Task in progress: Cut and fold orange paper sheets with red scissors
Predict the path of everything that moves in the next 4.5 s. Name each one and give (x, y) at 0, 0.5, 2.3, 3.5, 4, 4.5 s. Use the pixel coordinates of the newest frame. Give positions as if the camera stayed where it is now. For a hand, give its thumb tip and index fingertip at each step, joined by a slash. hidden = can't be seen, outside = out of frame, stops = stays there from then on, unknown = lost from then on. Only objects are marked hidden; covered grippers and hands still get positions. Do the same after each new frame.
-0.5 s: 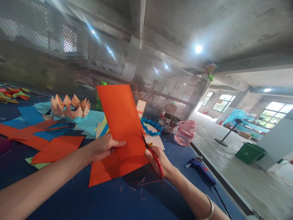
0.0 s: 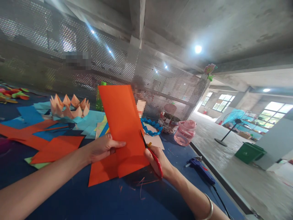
folded orange paper sheet: (123, 130) (127, 134) (130, 139) (132, 143) (127, 148) (128, 148)
left hand: (130, 142)/(134, 134) (131, 146)/(136, 138) (134, 150)/(138, 140) (134, 154)/(141, 140) (126, 130)/(126, 125) (129, 135)/(131, 129)
right hand: (143, 150)/(146, 158) (144, 148)/(148, 157) (146, 146)/(136, 145) (143, 145)/(143, 152) (140, 151)/(138, 155) (141, 150)/(137, 152)

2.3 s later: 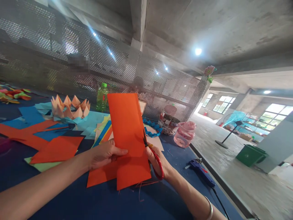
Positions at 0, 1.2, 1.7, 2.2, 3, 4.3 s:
folded orange paper sheet: (129, 140) (132, 144) (127, 149) (127, 148) (131, 154) (130, 155)
left hand: (133, 151)/(138, 141) (133, 155)/(140, 141) (126, 130)/(126, 126) (129, 135)/(130, 130) (131, 142)/(134, 134) (131, 140)/(134, 134)
right hand: (145, 147)/(136, 146) (142, 146)/(142, 153) (139, 151)/(137, 157) (140, 151)/(136, 153) (143, 148)/(143, 157) (142, 149)/(143, 158)

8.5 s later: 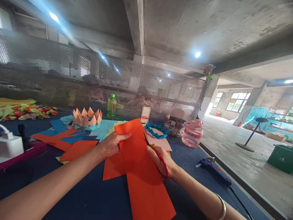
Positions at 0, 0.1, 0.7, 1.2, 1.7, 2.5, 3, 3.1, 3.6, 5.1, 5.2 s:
folded orange paper sheet: (141, 170) (142, 170) (142, 171) (142, 170) (143, 173) (143, 173) (143, 175) (144, 175) (143, 175) (142, 177) (142, 178)
left hand: (135, 135)/(136, 132) (136, 135)/(136, 132) (136, 135)/(138, 132) (137, 135)/(138, 131) (140, 139)/(140, 137) (140, 138)/(141, 135) (141, 143)/(141, 143) (141, 143)/(143, 142) (142, 144)/(143, 140) (145, 148)/(146, 142) (144, 147)/(144, 142)
right hand: (146, 147)/(152, 157) (146, 146)/(151, 157) (146, 146)/(152, 156) (145, 147)/(153, 156) (147, 145)/(147, 154) (146, 145)/(150, 155) (149, 144)/(148, 154) (149, 143)/(148, 154) (148, 145)/(151, 155) unknown

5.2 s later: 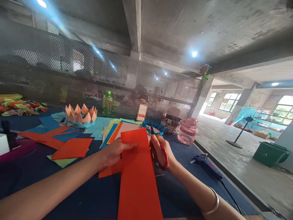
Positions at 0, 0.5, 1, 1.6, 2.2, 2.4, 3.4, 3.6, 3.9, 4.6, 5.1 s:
folded orange paper sheet: (138, 174) (131, 166) (129, 169) (135, 160) (141, 139) (143, 138) (127, 137) (127, 137) (129, 134) (119, 124) (108, 116)
red-handled scissors: (157, 147) (161, 141) (163, 149) (164, 148) (164, 148) (164, 148) (164, 148) (164, 148) (164, 148) (163, 149) (153, 147)
left hand: (141, 144)/(141, 140) (125, 129)/(127, 126) (127, 131)/(127, 129) (127, 129)/(126, 126) (129, 136)/(136, 128) (132, 133)/(134, 130) (108, 115)/(108, 110) (106, 114)/(107, 109) (129, 133)/(128, 128) (123, 130)/(123, 119) (112, 121)/(111, 112)
right hand: (153, 134)/(152, 146) (153, 141)/(158, 143) (158, 142)/(157, 142) (142, 154)/(146, 159) (145, 149)/(148, 153) (143, 151)/(141, 157) (146, 149)/(148, 152) (145, 148)/(149, 152) (144, 146)/(147, 151) (165, 154)/(164, 146) (153, 144)/(146, 145)

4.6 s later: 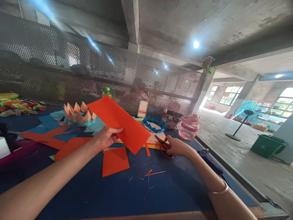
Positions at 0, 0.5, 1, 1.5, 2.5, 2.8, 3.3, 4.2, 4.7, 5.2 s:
folded orange paper sheet: (119, 122) (107, 115) (109, 114) (113, 115) (112, 116) (113, 116) (113, 116) (112, 115) (115, 118) (116, 119)
red-handled scissors: (164, 145) (156, 147) (156, 152) (159, 152) (155, 156) (154, 156) (155, 156) (154, 157) stops
left hand: (124, 128)/(123, 117) (112, 119)/(111, 110) (114, 120)/(112, 109) (120, 123)/(118, 111) (121, 123)/(119, 112) (121, 125)/(119, 114) (123, 124)/(121, 113) (122, 125)/(121, 117) (125, 129)/(125, 120) (126, 129)/(126, 122)
right hand: (167, 151)/(165, 142) (155, 143)/(148, 144) (161, 140)/(144, 158) (162, 139)/(144, 154) (155, 144)/(145, 159) (155, 145)/(144, 159) (157, 144)/(146, 158) (157, 146)/(143, 158) (156, 148)/(148, 169) (155, 148)/(155, 171)

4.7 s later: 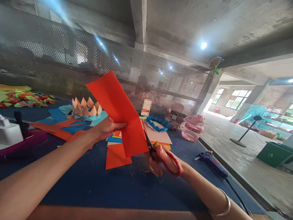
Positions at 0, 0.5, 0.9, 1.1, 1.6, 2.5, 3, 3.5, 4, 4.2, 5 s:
folded orange paper sheet: (120, 113) (121, 114) (121, 113) (124, 117) (126, 118) (133, 129) (135, 133) (137, 141) (138, 143) (138, 141) (139, 147)
red-handled scissors: (157, 154) (156, 153) (157, 152) (156, 153) (157, 152) (159, 152) (159, 150) stops
left hand: (129, 124)/(129, 116) (130, 124)/(130, 118) (130, 124)/(130, 118) (132, 127)/(132, 121) (133, 128)/(134, 123) (136, 136)/(138, 130) (137, 140)/(140, 134) (138, 144)/(141, 140) (139, 147)/(142, 142) (138, 146)/(142, 141) (139, 140)/(144, 135)
right hand: (159, 144)/(151, 165) (158, 144)/(157, 167) (159, 143)/(147, 152) (159, 144)/(145, 147) (159, 144)/(144, 144) (159, 145)/(144, 142) (162, 142)/(144, 140) (163, 140)/(145, 137) (163, 140)/(146, 136) (164, 139)/(147, 135) (150, 153)/(147, 140)

